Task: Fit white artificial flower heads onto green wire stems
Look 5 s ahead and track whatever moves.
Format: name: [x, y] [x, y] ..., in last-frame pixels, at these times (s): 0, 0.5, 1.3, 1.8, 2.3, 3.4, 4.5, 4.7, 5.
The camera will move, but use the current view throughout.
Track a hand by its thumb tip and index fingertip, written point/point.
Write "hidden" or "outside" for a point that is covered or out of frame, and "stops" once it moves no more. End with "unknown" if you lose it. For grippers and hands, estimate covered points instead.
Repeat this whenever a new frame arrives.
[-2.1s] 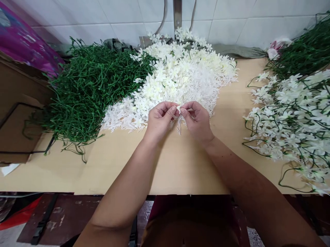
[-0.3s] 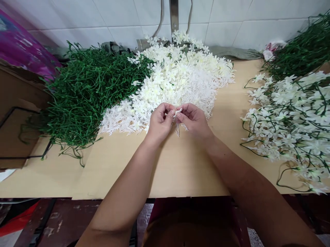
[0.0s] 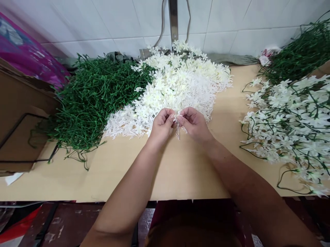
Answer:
white flower head: [176, 119] [183, 118] [185, 116] [187, 117] [179, 125] [177, 128] [176, 131] [176, 129] [179, 125]
green wire stem: hidden hidden [149, 54] [172, 123] [172, 132] [171, 134] [171, 137] [172, 135] [172, 131]
left hand: [181, 112]/[174, 117] [163, 104]/[163, 103] [142, 37]/[145, 45] [178, 118]/[174, 123] [181, 127]/[177, 134] [178, 126]/[170, 136] [184, 130]/[172, 138] [182, 128]/[170, 137] [179, 122]/[172, 132]
right hand: [174, 117]/[180, 119] [178, 115]/[184, 117] [185, 113]/[187, 114] [187, 118]/[188, 117] [180, 127]/[183, 126] [173, 132]/[179, 127] [172, 136]/[179, 130] [171, 135]/[179, 129] [177, 129]/[180, 124]

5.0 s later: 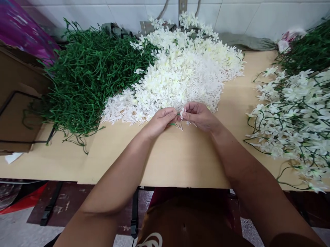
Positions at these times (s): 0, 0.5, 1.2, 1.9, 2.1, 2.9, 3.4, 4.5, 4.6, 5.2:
green wire stem: [174, 120] [174, 121] [177, 118] [189, 70] stops
left hand: [183, 110]/[175, 121] [183, 111]/[175, 120] [183, 110]/[176, 119] [176, 107]/[179, 114] [173, 105]/[177, 111] [177, 105]/[179, 97] [180, 98]/[182, 94] [190, 105]/[187, 103] [193, 106]/[188, 104] [195, 106]/[187, 104]
right hand: [180, 117]/[183, 112] [176, 119]/[181, 114] [173, 115]/[182, 112] [205, 95]/[205, 92] [192, 119]/[193, 114] [196, 98]/[195, 97] [196, 101]/[198, 99] [191, 104]/[192, 106] [190, 105]/[192, 107] [190, 107]/[191, 110]

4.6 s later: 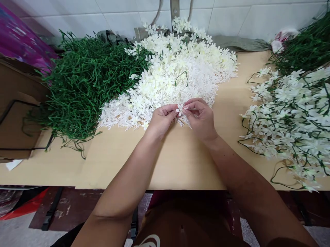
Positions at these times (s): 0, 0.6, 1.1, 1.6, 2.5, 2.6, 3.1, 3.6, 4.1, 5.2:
green wire stem: [181, 75] [181, 75] [181, 75] [181, 75] [181, 75] [181, 75] [181, 67] [149, 39] [171, 126] [177, 117]
white flower head: [180, 109] [181, 111] [183, 109] [195, 105] [202, 101] [201, 101] [200, 101] [199, 103] [182, 117] [184, 114]
left hand: [186, 110]/[181, 108] [188, 110]/[180, 108] [187, 110]/[180, 111] [175, 102]/[175, 104] [171, 55]/[175, 47] [163, 58]/[167, 45] [172, 66]/[171, 66] [157, 46]/[152, 41] [179, 116]/[175, 113] [178, 114]/[178, 121]
right hand: [183, 109]/[185, 111] [183, 112]/[184, 115] [182, 109]/[188, 108] [186, 104]/[193, 104] [196, 98]/[200, 99] [195, 99]/[200, 99] [194, 100]/[199, 100] [194, 101]/[198, 101] [178, 120]/[181, 116] [184, 115]/[186, 114]

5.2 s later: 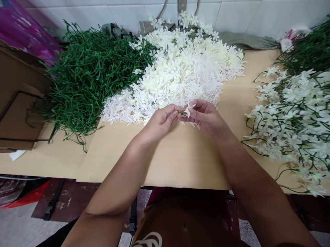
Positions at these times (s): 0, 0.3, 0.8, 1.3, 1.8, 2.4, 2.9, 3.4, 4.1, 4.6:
green wire stem: [180, 113] [180, 112] [179, 112] [176, 116] [175, 116] [174, 118] [174, 117] [177, 118] [176, 116] [184, 115]
white flower head: [188, 110] [188, 110] [184, 111] [182, 116] [182, 117] [181, 120] [181, 119] [183, 119] [184, 115] [183, 116]
left hand: [181, 111]/[181, 118] [183, 109]/[179, 118] [184, 108]/[178, 118] [184, 111]/[176, 122] [184, 111]/[176, 122] [184, 114]/[170, 125] [186, 112]/[174, 123] [189, 114]/[176, 124] [183, 110]/[177, 120] [187, 114]/[175, 123]
right hand: [188, 111]/[190, 111] [187, 111]/[190, 112] [182, 113]/[188, 111] [177, 121]/[186, 115] [177, 123]/[186, 117] [176, 126]/[184, 122] [174, 125]/[185, 121] [176, 124]/[187, 119] [179, 122]/[187, 113] [178, 124]/[186, 117]

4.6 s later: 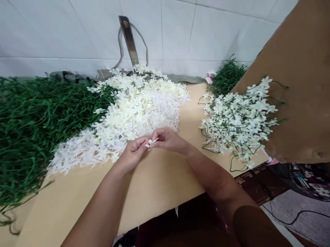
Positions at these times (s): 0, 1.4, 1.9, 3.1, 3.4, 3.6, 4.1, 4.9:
green wire stem: hidden hidden hidden [155, 161] [158, 168] stops
left hand: [153, 141]/[145, 151] [147, 136]/[150, 139] [142, 136]/[147, 139] [158, 147]/[160, 148] [161, 156]/[164, 154] [159, 152]/[162, 153] [134, 130]/[134, 126] [107, 127]/[113, 129]
right hand: [147, 151]/[154, 142] [179, 92]/[177, 94] [101, 101]/[101, 100] [167, 157]/[168, 156] [155, 132]/[153, 133] [146, 130]/[140, 130] [138, 127]/[140, 127] [124, 124]/[125, 124]

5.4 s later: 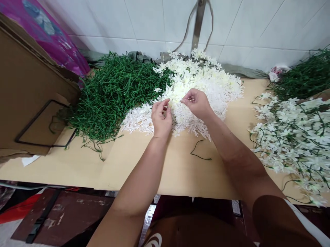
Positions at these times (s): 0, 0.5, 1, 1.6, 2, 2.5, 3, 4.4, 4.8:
green wire stem: [196, 152] [196, 152] [196, 152] [196, 152] [196, 152] [196, 152] [196, 152] [193, 139] [193, 135]
white flower head: hidden hidden hidden [183, 111] [183, 110] [184, 111] [185, 111] [209, 128] [206, 130]
left hand: [171, 106]/[171, 100] [170, 106]/[170, 98] [172, 105]/[170, 98] [185, 109]/[183, 108] [186, 108]/[181, 109] [187, 109]/[183, 110] [188, 110]/[182, 109] [202, 130]/[199, 131] [205, 132]/[200, 134]
right hand: [182, 100]/[186, 101] [182, 96]/[180, 97] [182, 96]/[182, 97] [187, 109]/[189, 111] [185, 111]/[187, 113] [185, 110]/[187, 113] [182, 113]/[187, 112] [210, 130]/[209, 128] [207, 131]/[208, 130]

